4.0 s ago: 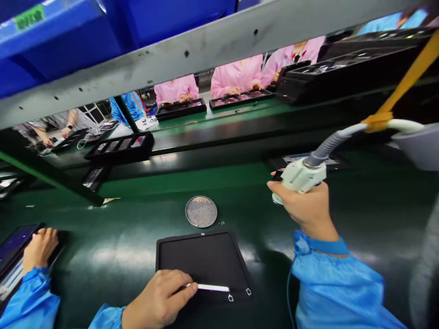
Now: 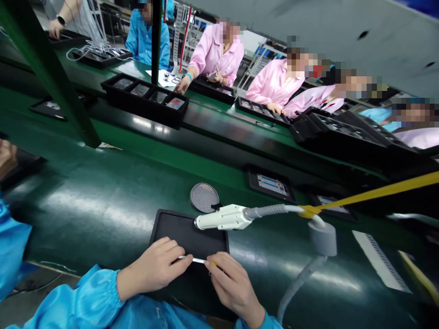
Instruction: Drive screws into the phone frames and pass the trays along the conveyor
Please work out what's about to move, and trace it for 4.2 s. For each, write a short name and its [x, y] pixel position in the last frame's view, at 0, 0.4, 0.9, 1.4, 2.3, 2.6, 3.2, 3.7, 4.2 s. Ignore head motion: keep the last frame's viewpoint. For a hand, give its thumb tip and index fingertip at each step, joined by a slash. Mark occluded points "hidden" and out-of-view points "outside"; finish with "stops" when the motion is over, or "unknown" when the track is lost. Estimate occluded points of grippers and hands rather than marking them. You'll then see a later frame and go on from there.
white electric screwdriver: [224, 218] [224, 218] [224, 218] [224, 218] [263, 201] [322, 207] [309, 195] [311, 195] [337, 201]
black tray: [189, 251] [189, 251] [189, 251] [189, 251] [185, 243] [186, 221] [170, 140] [158, 136] [158, 136]
phone frame with blue strips: [192, 260] [192, 259] [193, 259] [192, 258] [183, 240] [180, 227] [174, 141] [162, 138] [162, 138]
black tray: [270, 185] [270, 185] [270, 185] [270, 185] [270, 185] [270, 185] [270, 185] [239, 171] [202, 201]
phone frame with blue strips: [272, 185] [272, 185] [272, 185] [272, 185] [272, 185] [272, 185] [272, 185] [257, 172] [225, 206]
left hand: [182, 259]/[191, 257] [182, 260]/[190, 258] [182, 260]/[191, 257] [182, 258]/[191, 256] [183, 217]/[179, 216] [170, 197]/[171, 196] [176, 147]/[173, 141] [232, 179]/[232, 172] [168, 214]/[172, 211]
right hand: [215, 268]/[203, 265] [215, 268]/[204, 265] [223, 268]/[212, 265] [220, 267]/[209, 264] [246, 201]/[257, 198] [295, 199]/[303, 200] [290, 195]/[294, 189] [297, 198]/[295, 190] [310, 201]/[316, 200]

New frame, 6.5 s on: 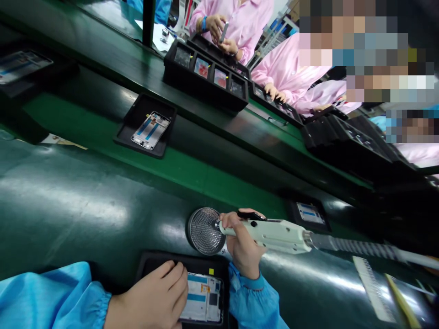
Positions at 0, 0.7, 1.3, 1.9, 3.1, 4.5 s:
white electric screwdriver: [269, 234] [266, 233] outside [274, 307] [266, 302] outside
left hand: [188, 323]/[187, 284] [187, 327]/[187, 283] [183, 320]/[186, 278] [183, 321]/[186, 280] [184, 323]/[187, 281] [182, 308]/[192, 281]
right hand: [232, 216]/[243, 212] [230, 215]/[240, 212] [338, 296]/[351, 281] [225, 274]/[233, 267] [221, 272]/[225, 265] [336, 293]/[353, 285]

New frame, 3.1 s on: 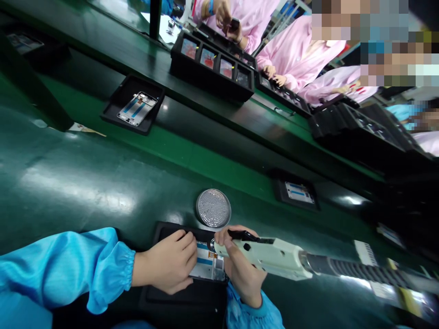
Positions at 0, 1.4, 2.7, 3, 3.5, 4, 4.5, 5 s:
white electric screwdriver: [265, 255] [407, 289] [435, 286] [434, 286] [431, 285] [419, 278] [424, 281] [416, 278]
phone frame with blue strips: [199, 260] [201, 256] [214, 292] [212, 290] [208, 286] [207, 283] stops
left hand: [195, 281]/[196, 250] [193, 270]/[201, 248] [204, 312]/[218, 298] [203, 308]/[217, 294] [197, 298]/[221, 292] [196, 295]/[222, 290] [198, 293]/[225, 287] [198, 297]/[226, 291]
right hand: [227, 236]/[231, 230] [324, 243]/[339, 238] [368, 246]/[382, 241] unknown

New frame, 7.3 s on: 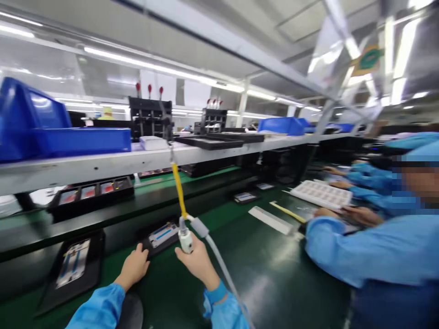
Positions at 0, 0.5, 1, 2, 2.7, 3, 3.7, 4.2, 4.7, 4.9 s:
white electric screwdriver: [185, 239] [194, 238] [202, 236] [130, 286] [128, 292] [138, 285] outside outside outside outside
black tray: [161, 238] [136, 281] [119, 327] outside stops
phone frame with blue strips: [163, 235] [142, 270] [130, 312] outside stops
left hand: [151, 262]/[149, 255] [106, 304]/[111, 297] unknown

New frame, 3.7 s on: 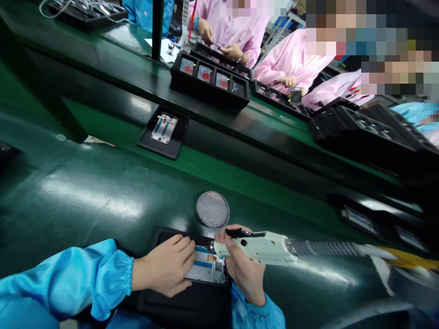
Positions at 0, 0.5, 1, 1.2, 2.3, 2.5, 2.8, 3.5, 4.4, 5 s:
white electric screwdriver: [255, 249] [254, 248] [269, 256] [276, 259] [270, 259] [270, 259] [270, 260] [268, 261] [255, 251] [256, 263]
left hand: [192, 283]/[195, 252] [193, 284]/[195, 253] [194, 284]/[197, 254] [196, 273]/[199, 253] [197, 255]/[199, 260] [197, 256]/[199, 260] [198, 257]/[200, 262] [197, 257]/[199, 260] [194, 264]/[197, 261] [194, 265]/[196, 262]

